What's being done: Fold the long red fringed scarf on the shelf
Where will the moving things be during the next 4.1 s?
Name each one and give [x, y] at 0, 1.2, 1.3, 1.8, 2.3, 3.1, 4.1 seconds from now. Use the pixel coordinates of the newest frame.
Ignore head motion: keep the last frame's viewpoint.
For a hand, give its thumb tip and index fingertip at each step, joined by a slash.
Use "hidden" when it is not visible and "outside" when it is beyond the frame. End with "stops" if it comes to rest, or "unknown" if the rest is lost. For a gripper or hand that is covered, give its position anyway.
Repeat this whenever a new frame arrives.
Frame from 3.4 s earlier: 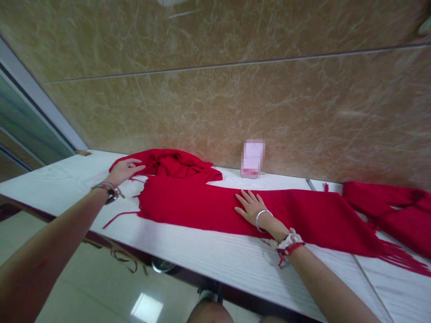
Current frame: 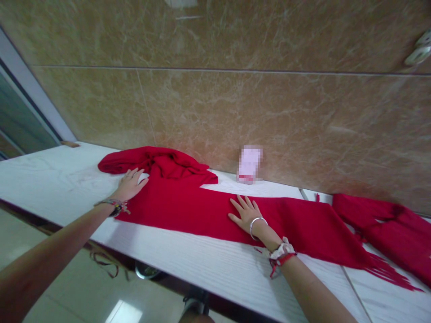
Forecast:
long red fringed scarf: [239, 217] [241, 217] [241, 218] [238, 216] [232, 217] [232, 217] [233, 210]
right hand: [228, 215]/[230, 200] [230, 213]/[231, 200] [226, 211]/[228, 198] [164, 207]/[166, 192] [170, 206]/[173, 193] [243, 211]/[245, 199] [222, 234]/[221, 234]

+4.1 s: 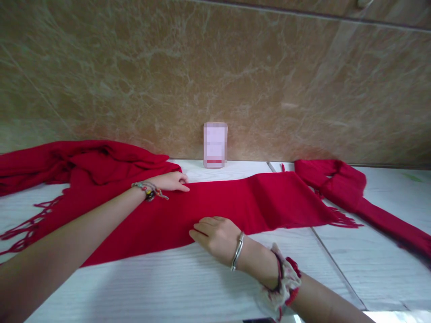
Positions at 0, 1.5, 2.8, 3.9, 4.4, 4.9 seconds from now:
long red fringed scarf: [199, 209] [276, 202] [283, 201] [263, 198] [259, 204] [270, 202]
left hand: [190, 191]/[186, 189] [288, 160]/[294, 157] [252, 193]/[246, 177] [224, 205]/[233, 208] [218, 221]/[234, 214] [207, 198]/[208, 181]
right hand: [193, 238]/[191, 238] [343, 200]/[321, 198] [307, 214]/[287, 199] [312, 214]/[300, 215] [280, 194]/[272, 189] [230, 196]/[229, 185]

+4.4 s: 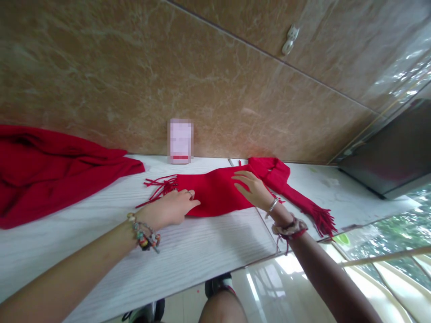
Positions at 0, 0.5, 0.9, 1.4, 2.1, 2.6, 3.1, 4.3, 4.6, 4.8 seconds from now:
long red fringed scarf: [217, 191] [226, 190] [224, 191] [225, 191] [226, 190] [227, 189] stops
left hand: [183, 211]/[198, 204] [173, 192]/[173, 177] [171, 200]/[175, 196] [165, 198]/[169, 196] [160, 188]/[158, 190] [170, 194]/[170, 197] [183, 199]/[188, 192] [155, 181]/[152, 182] [178, 205]/[182, 198] [174, 196]/[174, 191]
right hand: [234, 184]/[229, 180] [195, 189]/[194, 179] [183, 205]/[177, 199] [191, 197]/[183, 194] [178, 224]/[176, 213] [198, 184]/[193, 183] [205, 180]/[200, 178] [203, 188]/[198, 183] stops

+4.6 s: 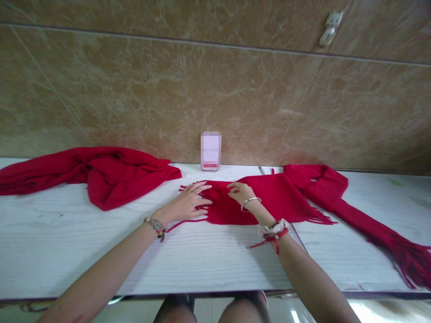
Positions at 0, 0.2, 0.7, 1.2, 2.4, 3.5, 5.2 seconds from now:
left hand: [206, 209]/[211, 203] [203, 201]/[204, 196] [207, 206]/[213, 201] [208, 201]/[214, 196] [199, 194]/[201, 190] [199, 201]/[206, 198] unknown
right hand: [229, 195]/[225, 189] [231, 195]/[227, 190] [237, 190]/[231, 186] [241, 187]/[237, 183] [240, 188]/[235, 185] [217, 206]/[212, 200] [214, 210]/[213, 195]

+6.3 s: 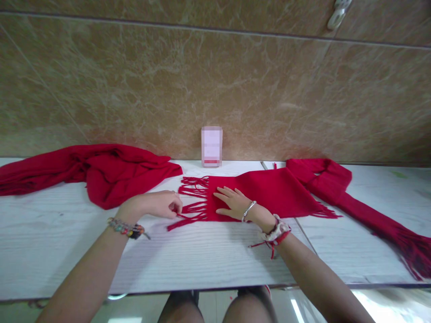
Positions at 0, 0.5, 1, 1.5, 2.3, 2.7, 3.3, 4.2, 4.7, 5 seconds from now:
left hand: [176, 212]/[179, 217] [187, 205]/[187, 209] [204, 187]/[208, 186] [185, 180]/[182, 183] [183, 175]/[180, 178] [183, 182]/[180, 185] [195, 188]/[197, 187] [178, 188]/[181, 186] [171, 196]/[171, 192] [191, 206]/[200, 206]

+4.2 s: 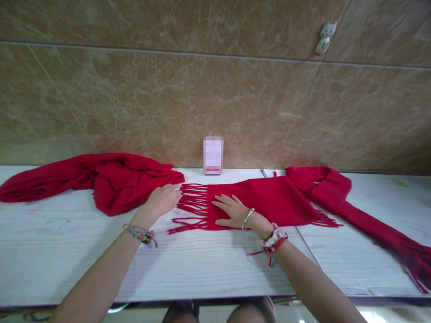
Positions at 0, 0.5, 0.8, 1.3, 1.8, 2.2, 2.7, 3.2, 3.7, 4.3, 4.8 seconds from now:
long red fringed scarf: [258, 202] [259, 203] [258, 203] [258, 203] [258, 203] [257, 202] [257, 203] [258, 202] [260, 201] [258, 202] [277, 193]
left hand: [180, 195]/[184, 194] [173, 203]/[173, 199] [193, 214]/[201, 214] [190, 225]/[199, 231] [193, 211]/[195, 215] [188, 219]/[190, 227] [188, 200]/[193, 199] [200, 220]/[201, 201] [210, 187]/[210, 184] [214, 180]/[212, 178] [274, 146]/[274, 146]

